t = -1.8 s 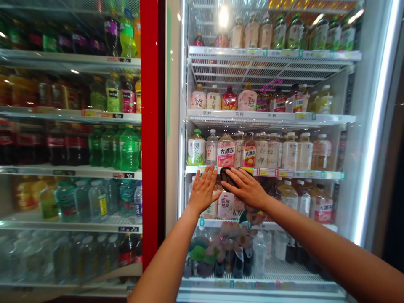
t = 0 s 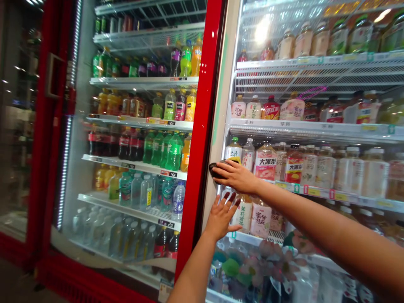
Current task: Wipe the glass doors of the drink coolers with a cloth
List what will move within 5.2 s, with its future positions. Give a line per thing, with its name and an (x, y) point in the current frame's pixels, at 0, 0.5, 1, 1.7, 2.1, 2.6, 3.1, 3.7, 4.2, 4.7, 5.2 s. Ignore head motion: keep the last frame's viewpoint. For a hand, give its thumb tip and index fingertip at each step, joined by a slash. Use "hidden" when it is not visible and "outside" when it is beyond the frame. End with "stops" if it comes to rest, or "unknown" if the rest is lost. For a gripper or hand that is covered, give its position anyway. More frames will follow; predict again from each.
black and yellow cleaning cloth: (218, 170) (216, 169) (227, 145) (250, 186) (263, 178) (285, 190) (299, 188) (325, 179) (344, 182) (359, 187) (402, 193)
left hand: (242, 228)/(239, 202) (243, 228)/(239, 202) (243, 229)/(240, 201) (241, 225)/(239, 199) (240, 224)/(239, 198) (252, 219)/(251, 193) (277, 206)/(280, 181) unknown
right hand: (223, 178)/(215, 176) (216, 180)/(210, 180) (226, 160)/(218, 157) (255, 196)/(244, 192) (262, 191)/(252, 183) (286, 201)/(275, 191) (297, 202)/(286, 190) (322, 195)/(310, 180) (341, 201)/(330, 183) (355, 205)/(343, 188) (395, 208)/(383, 188)

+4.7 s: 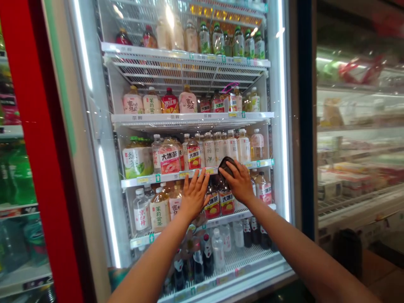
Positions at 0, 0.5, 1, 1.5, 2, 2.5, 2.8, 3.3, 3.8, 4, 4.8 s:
black and yellow cleaning cloth: (228, 167) (248, 164) (262, 158) (269, 155) (288, 152) (292, 155) (294, 176) (294, 184) (295, 180) (270, 179) (275, 174)
left hand: (210, 195)/(209, 174) (221, 194)/(222, 175) (233, 190)/(234, 172) (246, 189)/(249, 171) (248, 189)/(252, 171) (249, 188)/(253, 170) (249, 188)/(253, 170) (249, 189)/(253, 171) (249, 189)/(253, 171) (249, 189)/(253, 171) (241, 197)/(245, 181)
right hand: (228, 181)/(219, 171) (247, 175)/(240, 164) (259, 168)/(254, 155) (265, 163)/(263, 151) (282, 158)/(284, 147) (288, 160)/(290, 151) (290, 176)/(293, 167) (292, 185)/(295, 176) (291, 182)/(293, 171) (270, 188)/(266, 177) (269, 186)/(271, 173)

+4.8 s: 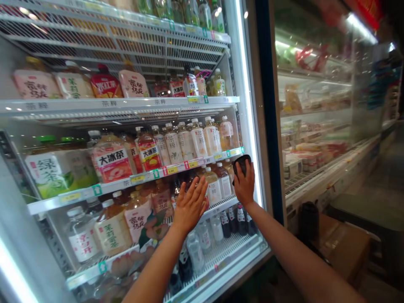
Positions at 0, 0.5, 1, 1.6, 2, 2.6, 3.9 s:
black and yellow cleaning cloth: (242, 166) (225, 173) (213, 176) (185, 189) (183, 195) (155, 206) (86, 258)
left hand: (208, 198)/(210, 180) (176, 229)/(176, 211) (165, 234)/(160, 214) (165, 239)/(160, 216) (131, 271)/(119, 246) (133, 273)/(124, 245) outside/(79, 282)
right hand: (238, 179)/(238, 166) (221, 187)/(216, 174) (207, 189)/(203, 176) (182, 207)/(172, 195) (180, 214)/(169, 202) (154, 224)/(137, 213) (97, 272)/(66, 281)

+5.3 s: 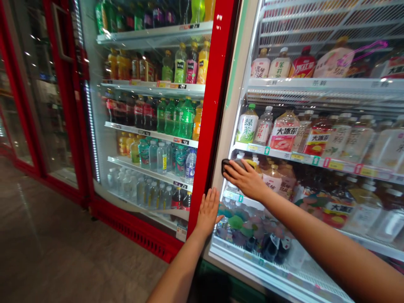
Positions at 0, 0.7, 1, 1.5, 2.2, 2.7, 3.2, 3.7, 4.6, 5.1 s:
black and yellow cleaning cloth: (232, 169) (225, 179) (225, 184) (240, 186) (259, 188) (278, 198) (309, 212) (309, 213) (373, 232) (392, 239)
left hand: (223, 214)/(219, 192) (217, 218)/(211, 198) (215, 219)/(209, 199) (223, 216)/(219, 197) (241, 211)/(239, 190) (255, 214)/(254, 193) (275, 213)/(276, 192) (282, 213)/(288, 192) (321, 216)/(340, 202) (325, 215)/(345, 201)
right hand: (234, 180)/(223, 174) (221, 192)/(213, 184) (223, 197)/(215, 191) (240, 200)/(229, 192) (261, 203)/(251, 193) (279, 210)/(269, 199) (305, 223)/(296, 209) (308, 224)/(299, 210) (352, 238)/(367, 222) (371, 244)/(388, 227)

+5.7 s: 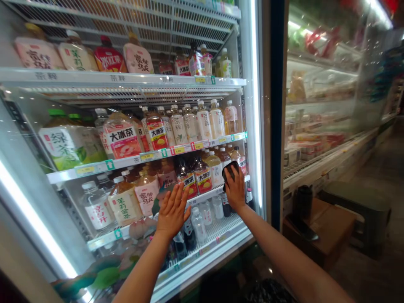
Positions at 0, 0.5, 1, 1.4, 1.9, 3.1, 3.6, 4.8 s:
black and yellow cleaning cloth: (231, 173) (250, 164) (259, 165) (264, 162) (264, 165) (267, 190) (260, 187) (235, 188)
left hand: (190, 205)/(188, 189) (212, 202)/(218, 186) stops
right hand: (228, 183)/(226, 168) (245, 172)/(246, 160) (253, 173)/(256, 161) (259, 167)/(262, 157) (259, 167)/(263, 158) (264, 188)/(266, 180) (256, 191)/(255, 182) (231, 199)/(231, 186)

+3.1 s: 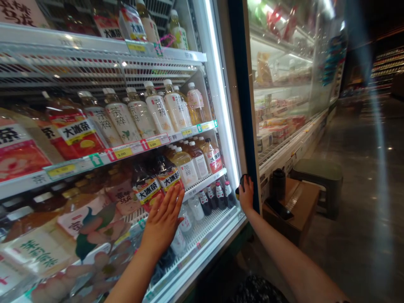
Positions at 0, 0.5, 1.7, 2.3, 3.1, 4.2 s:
black and yellow cleaning cloth: (244, 183) (237, 182) (208, 191) (183, 218) (179, 210) (113, 246)
right hand: (240, 182)/(242, 173) (233, 188)/(230, 178) (206, 203)/(203, 189) (189, 229)/(172, 225) (183, 227)/(166, 219) (121, 262)/(92, 267)

